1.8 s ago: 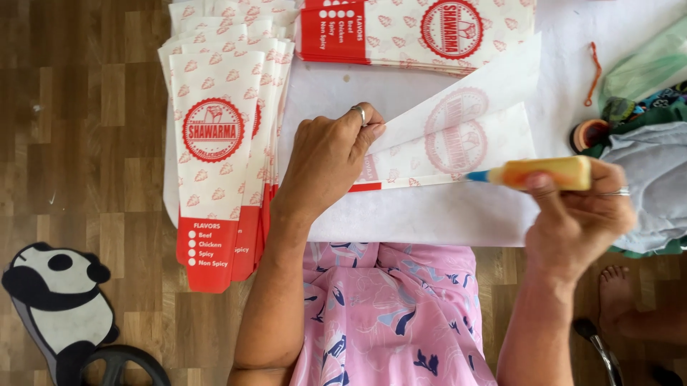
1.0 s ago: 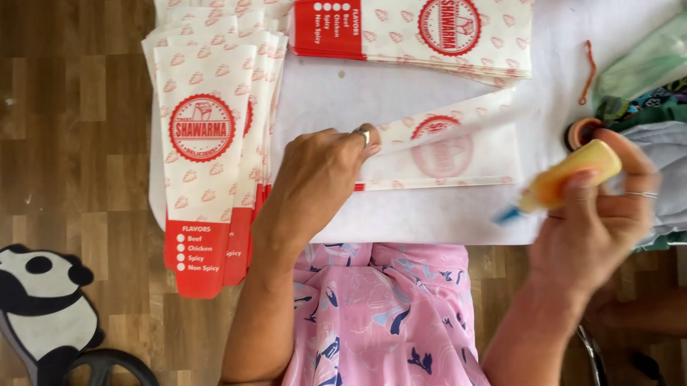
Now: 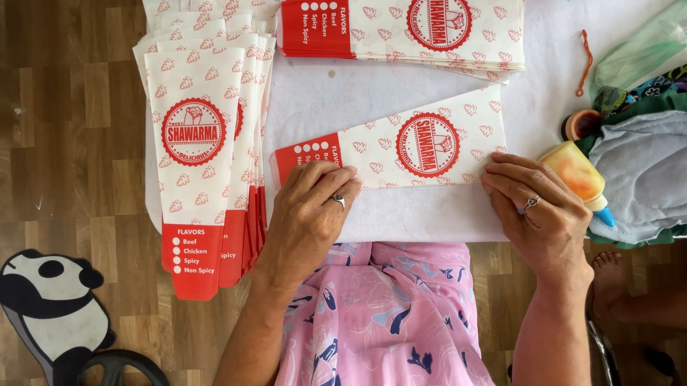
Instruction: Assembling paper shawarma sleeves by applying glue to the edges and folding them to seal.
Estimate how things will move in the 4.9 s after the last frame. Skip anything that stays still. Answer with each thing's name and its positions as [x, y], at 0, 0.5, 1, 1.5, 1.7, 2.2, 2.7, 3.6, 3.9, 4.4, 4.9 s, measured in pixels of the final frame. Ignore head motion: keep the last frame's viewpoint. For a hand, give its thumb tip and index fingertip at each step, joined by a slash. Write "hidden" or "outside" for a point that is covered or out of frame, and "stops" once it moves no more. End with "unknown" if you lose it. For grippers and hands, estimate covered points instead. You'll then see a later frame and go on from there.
red and white paper shawarma sleeve: [406, 148] [406, 150] [405, 151] [403, 148] [401, 151] [399, 149] [407, 151] [406, 149] [403, 153] [410, 210] [194, 149]
red and white paper shawarma sleeve: [411, 25] [411, 25] [411, 25] [411, 25] [411, 25] [411, 25] [411, 25] [411, 25] [411, 25] [411, 25] [412, 108]
left hand: [354, 189]/[359, 183] [353, 188]/[356, 185] [353, 187]/[354, 186] [364, 221]/[356, 185] [363, 221]/[357, 186] [387, 173]/[373, 177] [330, 170]/[298, 142] [342, 173]/[294, 143] [333, 178]/[311, 148] [367, 257]/[381, 223] [185, 193]/[154, 161]
right hand: [487, 183]/[485, 178] [485, 181]/[485, 179] [479, 190]/[470, 183] [487, 195]/[467, 177] [424, 170]/[419, 162] [418, 183]/[435, 106] [423, 183]/[452, 103] [427, 155]/[490, 94] [429, 242]/[485, 168] [511, 78]/[508, 37] [469, 146]/[444, 128]

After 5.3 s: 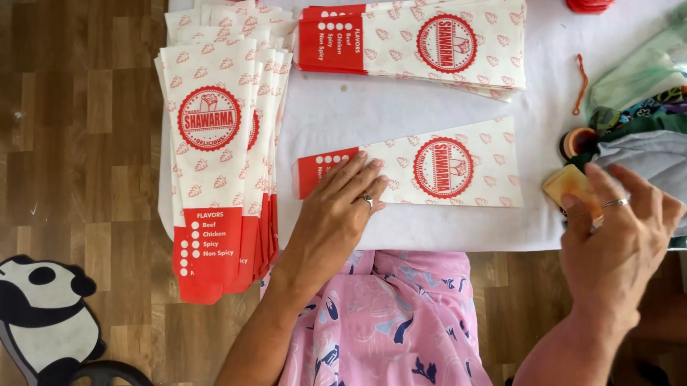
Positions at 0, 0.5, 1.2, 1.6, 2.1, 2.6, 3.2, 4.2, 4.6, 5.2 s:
yellow glue bottle with blue tip: [572, 191] [643, 227] [566, 201] [567, 202] [386, 201] [522, 190] [578, 196] stops
red and white paper shawarma sleeve: [421, 169] [420, 168] [425, 168] [425, 168] [416, 160] [414, 174] [420, 170] [418, 168] [416, 175] [209, 150]
red and white paper shawarma sleeve: [421, 43] [421, 43] [421, 43] [421, 43] [421, 43] [421, 43] [421, 43] [421, 43] [421, 43] [416, 60]
left hand: [379, 203]/[384, 181] [371, 189]/[370, 186] [368, 158]/[360, 164] [367, 154]/[359, 159] [358, 151]/[354, 158] [375, 181]/[369, 182] [378, 197]/[372, 202] [350, 256]/[312, 210] [419, 253]/[379, 164] [183, 202]/[163, 189]
right hand: [587, 206]/[590, 170] [665, 231]/[668, 209] [563, 200]/[602, 202] [562, 198]/[599, 204] [385, 213]/[413, 190] [524, 194]/[563, 158] [489, 201]/[488, 199] [456, 177]/[490, 117] [462, 151]/[513, 110] [455, 118]/[450, 103]

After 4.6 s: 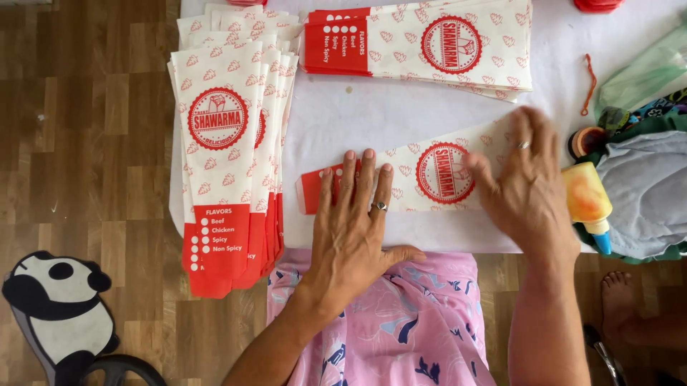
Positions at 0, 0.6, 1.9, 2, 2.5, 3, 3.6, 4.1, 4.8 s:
yellow glue bottle with blue tip: [587, 199] [587, 199] [593, 213] [550, 206] [582, 203] [525, 199] [363, 189] [582, 195] [583, 191]
red and white paper shawarma sleeve: [421, 176] [219, 149] [226, 145] stops
red and white paper shawarma sleeve: [426, 45] [421, 63] [429, 166] [429, 165] [429, 164] [433, 163] [425, 161] [430, 173] [430, 169]
left hand: [424, 254]/[385, 165] [193, 199]/[175, 186] [377, 172]/[373, 167] [377, 164]/[364, 172] [373, 163]/[367, 162] [372, 158]/[363, 160] [358, 149]/[357, 156] [378, 204]/[387, 197] [380, 206]/[387, 195]
right hand: [467, 153]/[520, 112] [460, 120]/[456, 104] [589, 222]/[629, 209] [545, 219]/[583, 200] [581, 203]/[617, 207] [526, 204]/[555, 198] [357, 202]/[374, 181] [594, 187]/[611, 165] [502, 204]/[500, 198]

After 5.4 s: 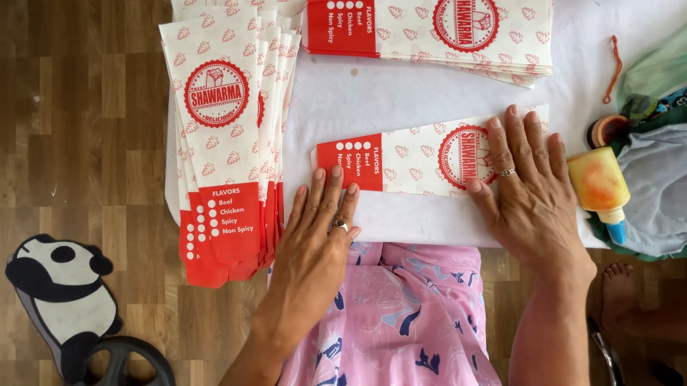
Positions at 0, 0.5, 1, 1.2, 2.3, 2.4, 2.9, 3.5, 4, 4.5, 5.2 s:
yellow glue bottle with blue tip: [601, 186] [601, 186] [601, 186] [601, 186] [607, 189] [634, 189] [560, 195] [633, 200] [473, 192] [376, 185] [609, 195]
red and white paper shawarma sleeve: [442, 160] [431, 161] [428, 173] [421, 204] [226, 144] stops
red and white paper shawarma sleeve: [438, 24] [438, 24] [438, 24] [438, 24] [444, 160] [443, 157] [449, 155] [446, 156] [438, 145] [440, 144] [446, 156]
left hand: [354, 231]/[354, 198] [418, 220]/[396, 149] [410, 249]/[405, 184] [389, 259]/[393, 247] [397, 194]/[399, 171] [394, 192]/[398, 172] [390, 154]/[379, 157] [386, 150]/[374, 155] [377, 140]/[369, 150] [374, 137]/[375, 147] [414, 183]/[412, 159]
right hand: [471, 181]/[495, 120] [474, 185]/[494, 127] [567, 158]/[550, 121] [515, 86]/[511, 45] [583, 203]/[634, 167] [614, 200]/[651, 181] [540, 201]/[586, 188] [626, 195]/[669, 206] [468, 197]/[500, 183] [375, 194]/[404, 172] [484, 210]/[495, 180]

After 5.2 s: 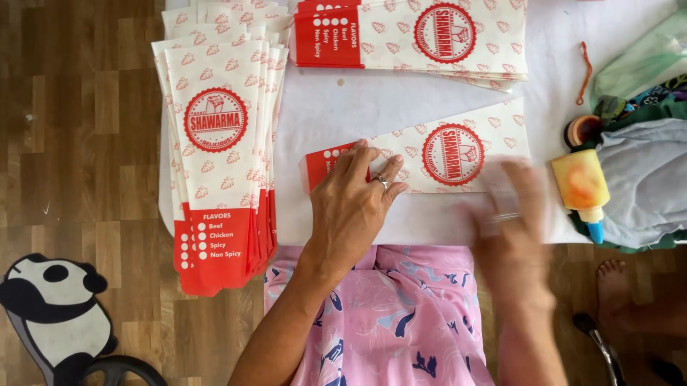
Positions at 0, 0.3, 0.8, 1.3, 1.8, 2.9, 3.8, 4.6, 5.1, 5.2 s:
yellow glue bottle with blue tip: [581, 187] [581, 187] [581, 187] [581, 187] [581, 187] [646, 202] [641, 204] [561, 188] [595, 194] [566, 190]
red and white paper shawarma sleeve: [428, 158] [425, 156] [421, 159] [410, 215] [207, 163] [210, 157] stops
red and white paper shawarma sleeve: [419, 34] [419, 34] [419, 34] [419, 34] [416, 50] [429, 157] [432, 149] stops
left hand: [399, 185]/[396, 162] [394, 182]/[392, 163] [331, 206]/[332, 154] [398, 249]/[419, 230] [195, 197]/[183, 183] [382, 185]/[384, 178] [393, 171]/[388, 157] [393, 146]/[378, 152] [392, 137]/[375, 148] [393, 136]/[374, 150]
right hand: [469, 209]/[478, 179] [443, 237]/[499, 171] [463, 232]/[514, 173] [575, 133]/[561, 105] [453, 82]/[432, 58] [679, 213]/[671, 192] [679, 218]/[672, 199] [566, 187]/[589, 195] [599, 191]/[630, 197] [571, 188]/[595, 195]

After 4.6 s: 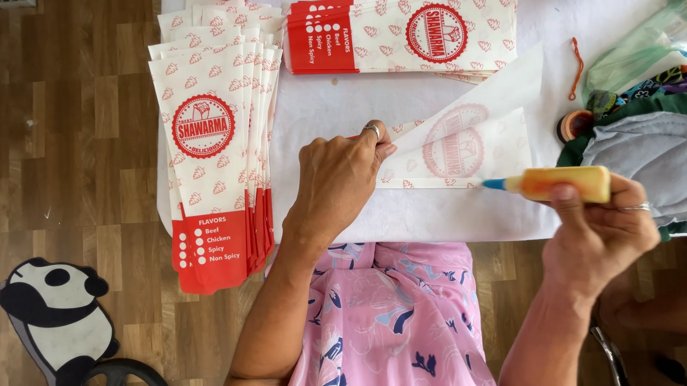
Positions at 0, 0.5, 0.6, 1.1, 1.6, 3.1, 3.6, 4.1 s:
yellow glue bottle with blue tip: [558, 184] [592, 190] [563, 186] [383, 178] [549, 188] [570, 187] stops
red and white paper shawarma sleeve: [432, 145] [429, 144] [430, 142] [432, 142] [429, 155] [416, 196] [207, 157] [209, 152]
red and white paper shawarma sleeve: [410, 36] [410, 36] [410, 36] [410, 36] [410, 36] [410, 36] [409, 38] [421, 168]
left hand: [390, 144]/[374, 150] [388, 135]/[372, 147] [389, 134]/[370, 148] [383, 130]/[369, 136] [379, 183]/[387, 159] [387, 244]/[407, 206] [205, 204]/[166, 174] [386, 203]/[386, 174]
right hand: [564, 184]/[587, 191] [597, 187]/[629, 193] [569, 184]/[593, 191] [384, 187]/[402, 169] [566, 182]/[606, 158] [491, 208]/[535, 185] [431, 80]/[432, 25] [454, 202]/[448, 172]

